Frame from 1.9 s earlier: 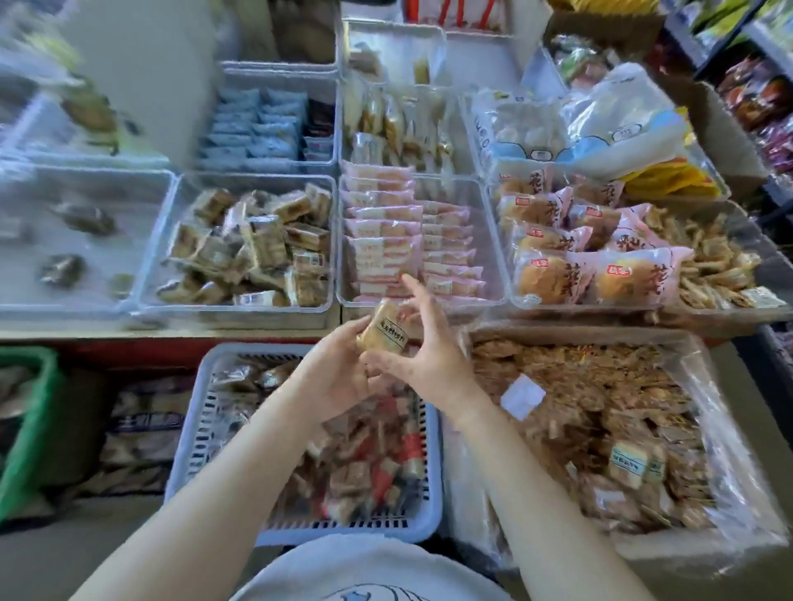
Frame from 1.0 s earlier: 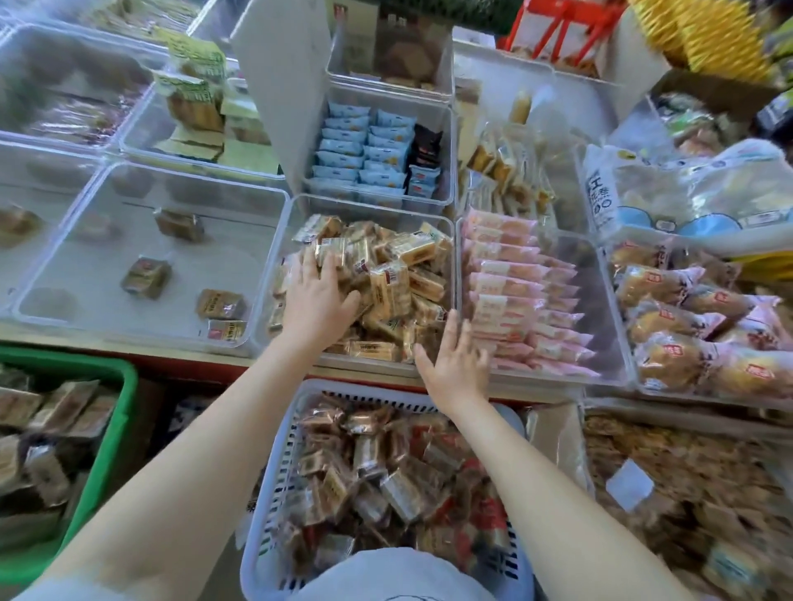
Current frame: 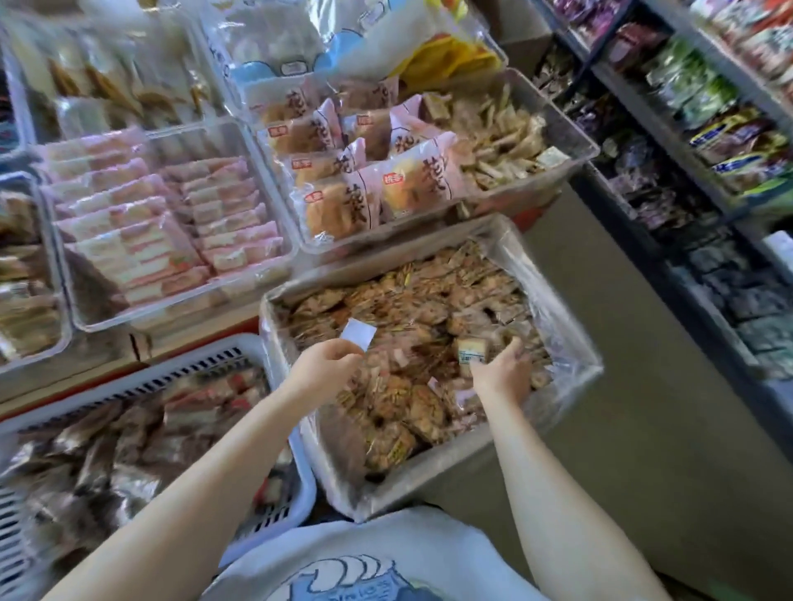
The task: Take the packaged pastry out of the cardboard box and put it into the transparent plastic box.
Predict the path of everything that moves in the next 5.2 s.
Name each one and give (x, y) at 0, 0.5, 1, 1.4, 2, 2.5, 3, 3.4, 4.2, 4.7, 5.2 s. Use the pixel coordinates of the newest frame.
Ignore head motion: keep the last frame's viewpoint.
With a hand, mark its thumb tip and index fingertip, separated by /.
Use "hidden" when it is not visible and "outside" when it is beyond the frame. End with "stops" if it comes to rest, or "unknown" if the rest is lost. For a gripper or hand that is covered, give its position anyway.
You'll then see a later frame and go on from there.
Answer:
yellow wrapped pastry: (472, 354) (441, 352) (433, 336) (205, 327) outside outside stops
yellow wrapped pastry: (427, 387) (427, 387) (427, 387) hidden hidden hidden hidden hidden (214, 365) outside outside
left hand: (354, 356)/(365, 357) (368, 363)/(384, 364) (338, 365)/(354, 369) (134, 337)/(164, 328) outside outside (77, 313)/(95, 309) (322, 354)/(330, 354) (200, 355)/(204, 333) outside outside
right hand: (471, 361)/(513, 344) (436, 360)/(463, 350) (448, 316)/(432, 335) (205, 307)/(171, 323) outside outside (196, 333)/(197, 357) (405, 389)/(431, 364) (230, 322)/(244, 336) outside outside

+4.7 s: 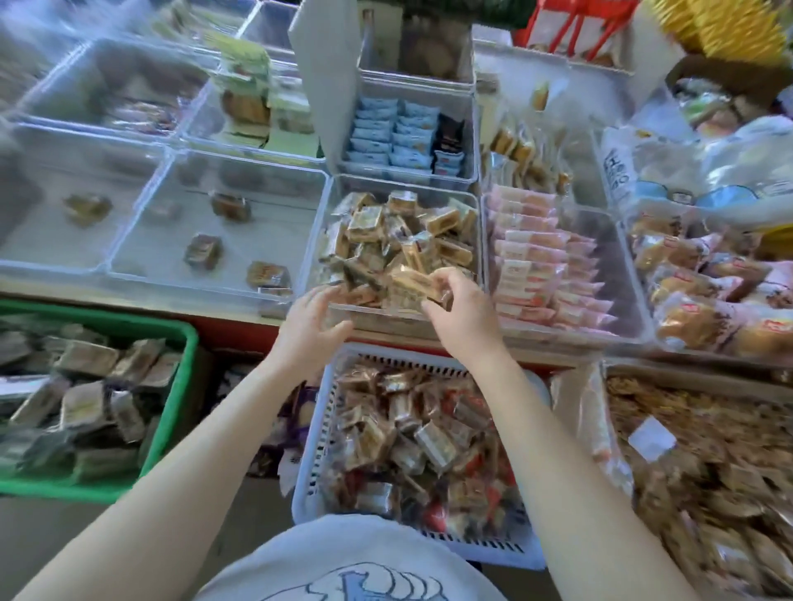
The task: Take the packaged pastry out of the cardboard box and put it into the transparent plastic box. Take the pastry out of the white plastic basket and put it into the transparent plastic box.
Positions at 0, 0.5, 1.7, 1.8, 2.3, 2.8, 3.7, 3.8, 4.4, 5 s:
yellow wrapped pastry: (418, 284) (375, 285) (387, 288) stops
brown wrapped pastry: hidden hidden (444, 421) (468, 410) (410, 371) (224, 270) (233, 271) (238, 274) (268, 291) (268, 291)
brown wrapped pastry: hidden hidden hidden hidden hidden hidden hidden hidden (389, 406) (295, 315)
left hand: (353, 321)/(338, 286) (330, 351)/(326, 294) (402, 420)/(407, 422) (432, 407)/(434, 404) (402, 359)/(402, 357) (133, 288)/(131, 253) (136, 278)/(141, 280) (132, 277)/(140, 277) (283, 372)/(296, 376) (284, 320)/(293, 321)
right hand: (425, 299)/(429, 281) (397, 289)/(392, 289) (454, 423)/(455, 425) (488, 415)/(462, 419) (440, 363)/(414, 368) (216, 269)/(230, 258) (217, 257)/(219, 266) (200, 255)/(198, 261) (368, 435)/(375, 427) (312, 310)/(321, 312)

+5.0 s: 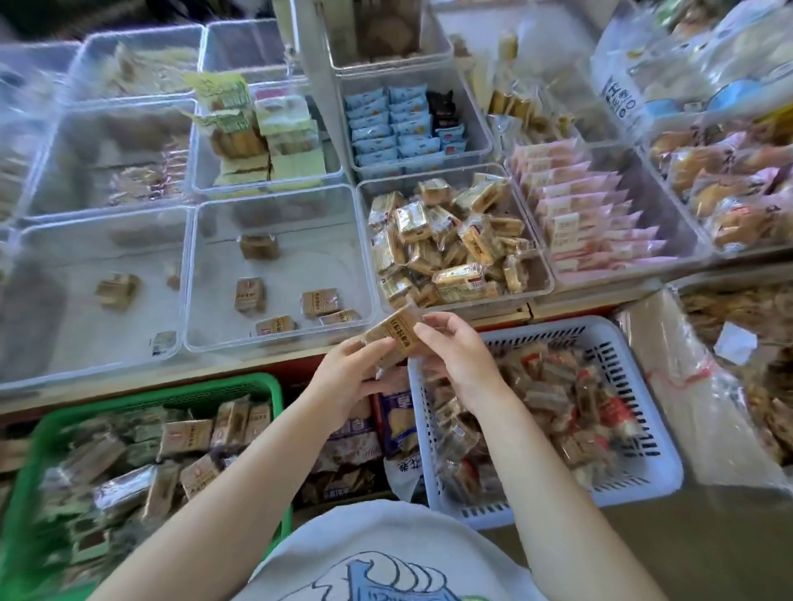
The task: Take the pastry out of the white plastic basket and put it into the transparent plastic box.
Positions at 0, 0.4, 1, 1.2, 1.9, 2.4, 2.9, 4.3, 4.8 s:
brown wrapped pastry: (395, 332) (294, 303) (292, 322) (292, 322) (292, 322) (292, 322) (292, 322) hidden hidden
brown wrapped pastry: hidden hidden (483, 382) (487, 380) (314, 328) (308, 305) (332, 297) stops
brown wrapped pastry: hidden hidden hidden hidden hidden hidden (459, 421) (293, 303) (289, 304)
left hand: (391, 341)/(393, 339) (313, 306)/(295, 305) (385, 371)/(393, 373) (395, 378)/(401, 379) (320, 339)/(297, 309) (294, 301)/(287, 303) (397, 383)/(402, 379) (303, 316)/(299, 312) (402, 382)/(406, 380)
right hand: (415, 323)/(417, 322) (410, 339)/(402, 345) (482, 390)/(491, 378) (491, 381)/(497, 377) (358, 322)/(361, 294) (363, 354)/(349, 304) (462, 424)/(471, 413) (339, 343)/(337, 310) (484, 403)/(492, 386)

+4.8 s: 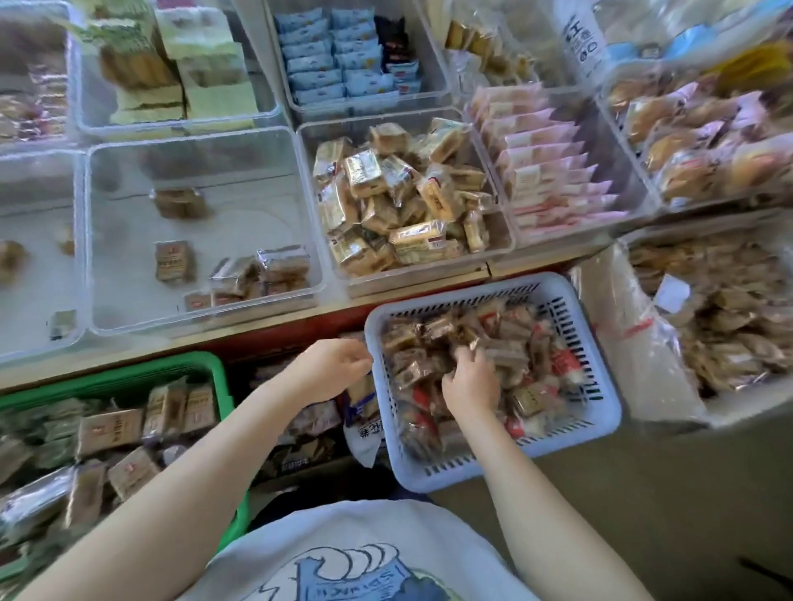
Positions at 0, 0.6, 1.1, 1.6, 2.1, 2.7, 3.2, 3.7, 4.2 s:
brown wrapped pastry: hidden (445, 393) (307, 299) (239, 222) stops
brown wrapped pastry: hidden (475, 350) (475, 345) (475, 340) (475, 334) (376, 277) (271, 247) (267, 212) (267, 212)
left hand: (369, 357)/(374, 354) (397, 357)/(405, 362) (290, 296)/(298, 298) (257, 292)/(266, 287) (371, 345)/(380, 347) (256, 288)/(213, 273) (252, 288)/(222, 272) (301, 295)/(282, 298) (299, 295)/(279, 282)
right hand: (452, 371)/(459, 354) (462, 397)/(471, 396) (359, 281)/(345, 278) (385, 305)/(373, 308) (470, 344)/(488, 333) (390, 283)/(387, 267) (285, 256)/(284, 254) (402, 339)/(400, 330) (414, 354)/(402, 335)

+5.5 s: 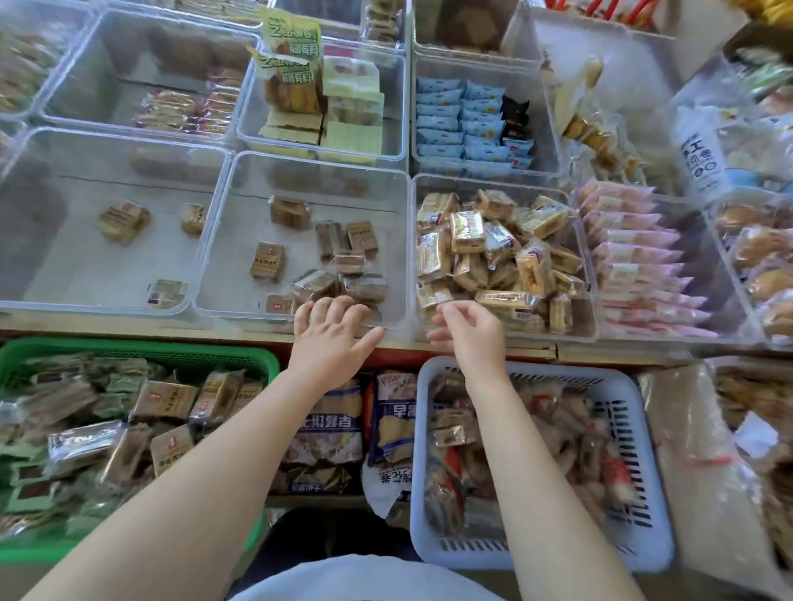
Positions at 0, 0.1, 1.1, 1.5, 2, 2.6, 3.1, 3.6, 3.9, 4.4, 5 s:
brown wrapped pastry: hidden hidden (481, 392) (445, 313) (353, 256) (386, 265) stops
brown wrapped pastry: hidden hidden hidden hidden hidden (456, 422) (432, 407) (364, 254) (328, 261) stops
brown wrapped pastry: hidden hidden hidden hidden hidden hidden hidden hidden hidden (455, 392) (447, 354)
left hand: (378, 324)/(368, 309) (380, 325)/(366, 308) (382, 332)/(365, 309) (384, 333)/(369, 311) (382, 327)/(368, 306) (380, 330)/(363, 308) (381, 332)/(365, 311) (383, 342)/(370, 308) (379, 341)/(369, 306) (379, 342)/(367, 309) (378, 325)/(371, 315)
right hand: (448, 309)/(439, 311) (484, 361)/(474, 361) (484, 395)/(486, 384) (475, 319)/(462, 316) (358, 241)/(351, 237) (456, 432)/(469, 416) (445, 393)/(453, 404) (369, 257)/(379, 254) (374, 259)/(371, 269) (446, 412)/(450, 398) (461, 348)/(462, 349)

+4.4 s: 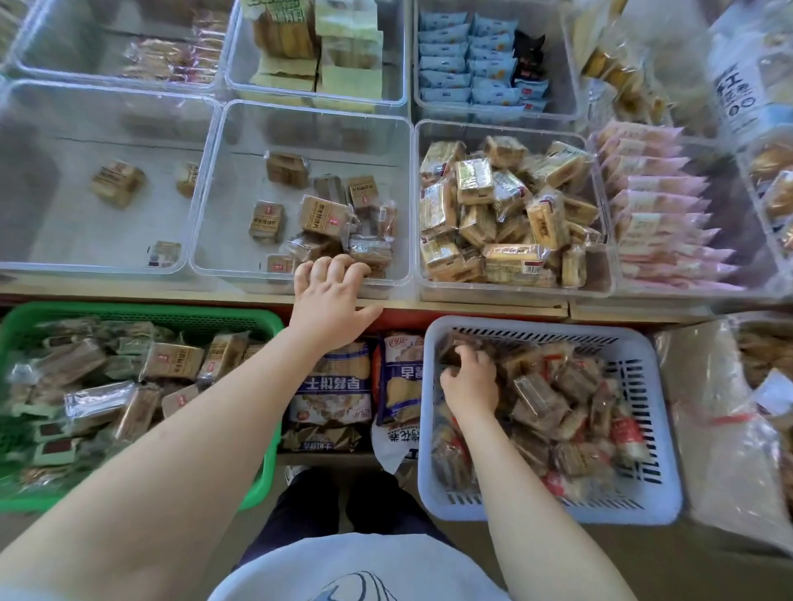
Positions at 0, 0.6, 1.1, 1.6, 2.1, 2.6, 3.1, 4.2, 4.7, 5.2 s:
brown wrapped pastry: (460, 351) (449, 308) (367, 233) (366, 256) stops
brown wrapped pastry: hidden hidden hidden (455, 460) (472, 452) (400, 278) (312, 241) (321, 259) stops
brown wrapped pastry: hidden hidden hidden hidden hidden hidden hidden (464, 341) (328, 239) (355, 246)
left hand: (379, 298)/(366, 265) (376, 279)/(371, 271) (376, 277)/(372, 272) (444, 308)/(432, 284) (458, 420)/(450, 416) (391, 296)/(380, 288) (308, 243)/(296, 222) (445, 342)/(439, 305) (352, 274)/(345, 258) (476, 364)/(475, 368)
right hand: (450, 369)/(454, 355) (463, 300)/(463, 301) (368, 237)/(380, 222) (508, 371)/(498, 379) (457, 452)/(464, 449) (448, 305)/(455, 282) (393, 315)/(389, 271) (484, 327)/(462, 334) (423, 312)/(406, 321) (537, 412)/(553, 395)

